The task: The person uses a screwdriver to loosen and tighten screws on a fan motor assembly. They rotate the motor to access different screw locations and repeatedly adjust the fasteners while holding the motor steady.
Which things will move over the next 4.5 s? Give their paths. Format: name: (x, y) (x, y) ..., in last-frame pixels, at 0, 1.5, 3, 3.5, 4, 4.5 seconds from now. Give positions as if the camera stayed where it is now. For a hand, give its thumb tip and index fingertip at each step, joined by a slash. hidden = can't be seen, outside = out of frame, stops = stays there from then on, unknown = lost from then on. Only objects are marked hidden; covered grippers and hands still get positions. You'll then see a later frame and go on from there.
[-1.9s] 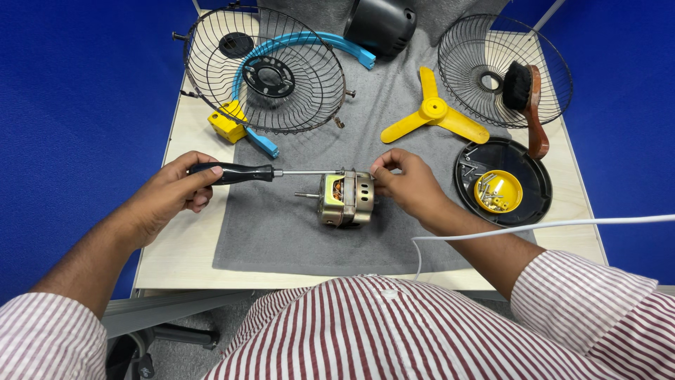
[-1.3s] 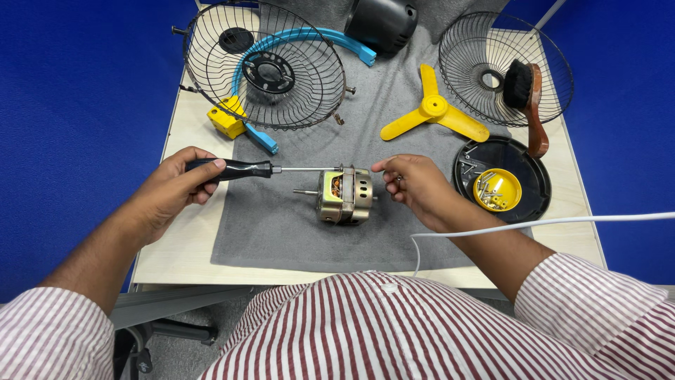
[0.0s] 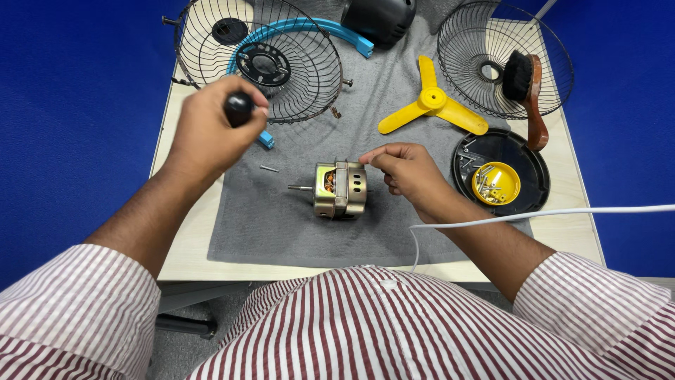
black-handled screwdriver: (239, 108) (337, 137) (291, 117) stops
long silver screw: (269, 169) (357, 147) (519, 126) hidden hidden hidden
left hand: (261, 120)/(259, 111) (343, 153)/(345, 139) (316, 130)/(310, 117) (316, 125)/(309, 115) (313, 130)/(307, 119) (314, 130)/(308, 118)
right hand: (374, 162)/(361, 164) (368, 151)/(365, 151) (535, 114)/(514, 120) (477, 148)/(498, 141) (497, 151)/(509, 127) (499, 149)/(505, 128)

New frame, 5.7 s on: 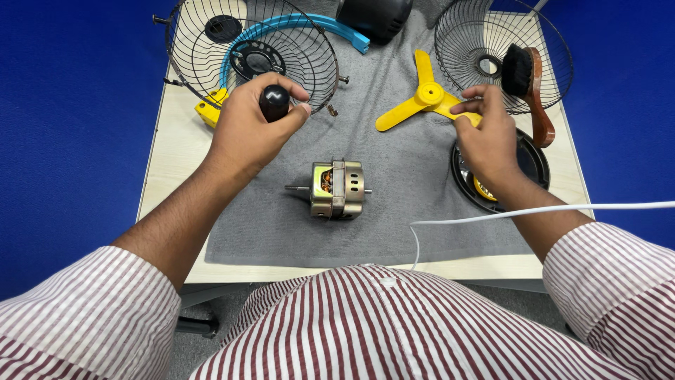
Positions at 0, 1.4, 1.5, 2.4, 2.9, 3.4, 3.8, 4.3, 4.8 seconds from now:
black-handled screwdriver: (274, 101) (380, 155) (377, 158) (361, 143) (361, 143) (361, 143) (369, 150) (395, 127) (270, 176)
metal fan motor: (336, 190) (341, 189) (340, 189) (345, 172) (338, 177) (342, 174) stops
left hand: (306, 108)/(300, 103) (332, 226)/(341, 150) (331, 225)/(340, 150) (334, 139)/(329, 161) (322, 152)/(313, 150) (325, 173)/(316, 162) (326, 178)/(317, 164) (277, 151)/(263, 129) (245, 166)/(246, 162)
right hand: (462, 120)/(467, 98) (391, 185)/(399, 180) (389, 188)/(398, 179) (366, 192)/(370, 164) (356, 196)/(364, 172) (359, 187)/(368, 172) (386, 190)/(392, 169) (419, 157)/(421, 159) (350, 167)/(351, 160)

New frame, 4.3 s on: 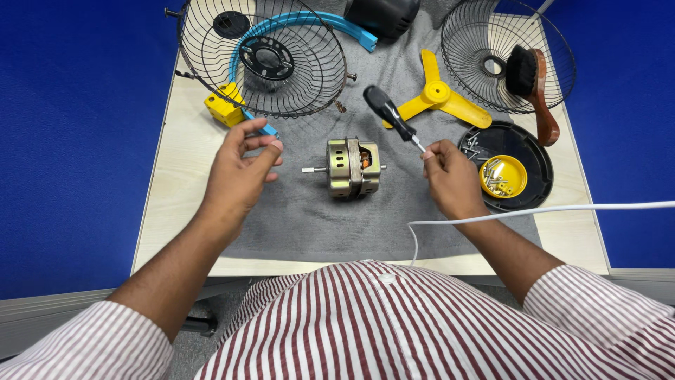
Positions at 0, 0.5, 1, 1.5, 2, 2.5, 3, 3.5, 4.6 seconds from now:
black-handled screwdriver: (399, 122) (273, 169) (248, 185) (253, 183) stops
left hand: (280, 145)/(265, 122) (248, 159)/(248, 156) (220, 175)/(217, 173) (226, 172)/(222, 170) (225, 168)/(223, 167) (224, 169)/(223, 167) (225, 168)/(225, 167) (226, 170)/(226, 170) (226, 175)/(231, 177)
right hand: (421, 153)/(423, 155) (354, 162)/(354, 155) (392, 168)/(388, 163) (379, 176)/(376, 171) (377, 174)/(375, 172) (378, 175)/(376, 172) (379, 174)/(376, 172) (379, 173)/(376, 172) (374, 182)/(374, 176)

